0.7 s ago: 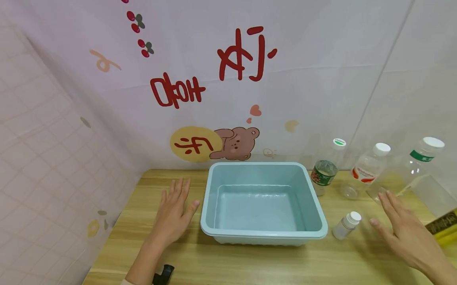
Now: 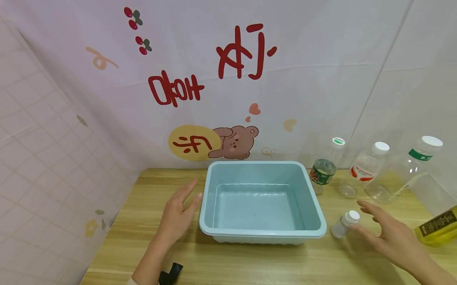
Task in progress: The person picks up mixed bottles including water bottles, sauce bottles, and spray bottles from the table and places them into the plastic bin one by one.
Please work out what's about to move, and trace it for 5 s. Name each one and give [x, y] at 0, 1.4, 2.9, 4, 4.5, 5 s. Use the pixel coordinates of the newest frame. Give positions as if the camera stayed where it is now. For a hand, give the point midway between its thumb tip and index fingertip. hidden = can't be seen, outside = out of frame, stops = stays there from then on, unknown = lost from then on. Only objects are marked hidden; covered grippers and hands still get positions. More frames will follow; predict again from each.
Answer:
small white pill bottle: [345, 224] [344, 224] [348, 194] [320, 177] [298, 169] [281, 162]
left hand: [199, 187] [206, 195] stops
right hand: [358, 216] [351, 219] [357, 187] [325, 169] [301, 163] [282, 154]

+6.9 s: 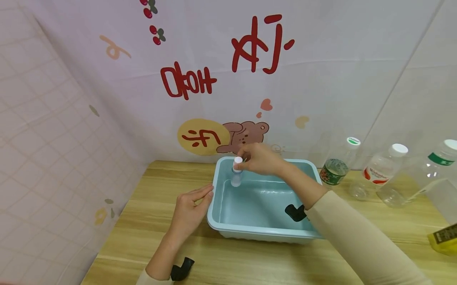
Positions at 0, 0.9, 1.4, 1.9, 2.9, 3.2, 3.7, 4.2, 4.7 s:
small white pill bottle: [237, 172] [235, 185] stops
right hand: [236, 167] [234, 182] [236, 181] [236, 178] [246, 162] [255, 160] [280, 154] [305, 154] [330, 144]

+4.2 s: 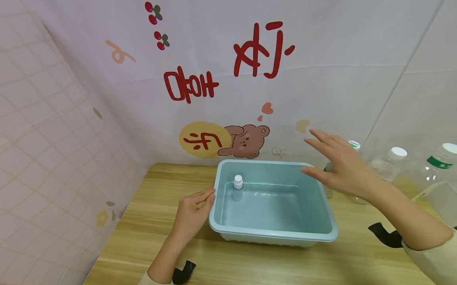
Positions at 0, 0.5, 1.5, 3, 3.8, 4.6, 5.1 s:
small green-label water bottle: [338, 169] [338, 169] [338, 169] [346, 162] [355, 144] [339, 140] [310, 148]
right hand: [305, 156] [330, 147] [348, 144] [358, 140] [371, 116] [355, 106] [320, 114]

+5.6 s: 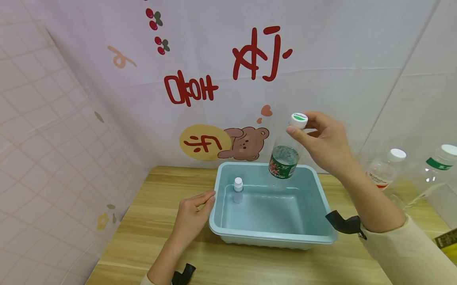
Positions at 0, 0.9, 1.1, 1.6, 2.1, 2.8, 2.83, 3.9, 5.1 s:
small green-label water bottle: [286, 155] [265, 169] [263, 173] [261, 180] [261, 183] stops
right hand: [293, 125] [264, 146] [262, 151] [259, 161] [260, 168] [263, 167] [263, 167] [292, 155] [369, 160]

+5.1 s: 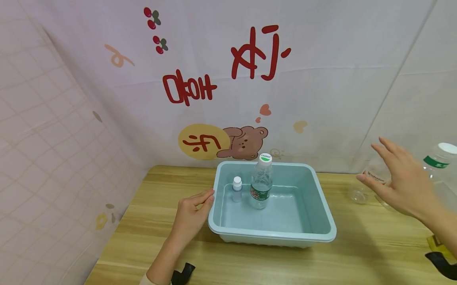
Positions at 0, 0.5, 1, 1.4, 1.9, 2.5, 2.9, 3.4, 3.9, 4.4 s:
red-and-white-label water bottle: [373, 177] [373, 177] [376, 176] [376, 176] [376, 176] [379, 174] [381, 168] [387, 158] [385, 150] [375, 142]
right hand: [368, 159] [395, 151] [399, 151] [394, 155] [392, 160] [397, 159] [399, 152] [415, 135] [417, 123] [410, 113]

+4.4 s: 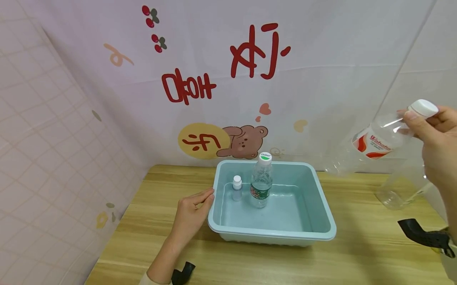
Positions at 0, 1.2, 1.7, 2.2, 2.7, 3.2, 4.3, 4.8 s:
red-and-white-label water bottle: [375, 141] [321, 157] [303, 170] [297, 179] [293, 183] stops
right hand: [410, 111] [340, 132] [316, 150] [304, 160] [299, 165] [295, 167] [303, 163] [321, 160]

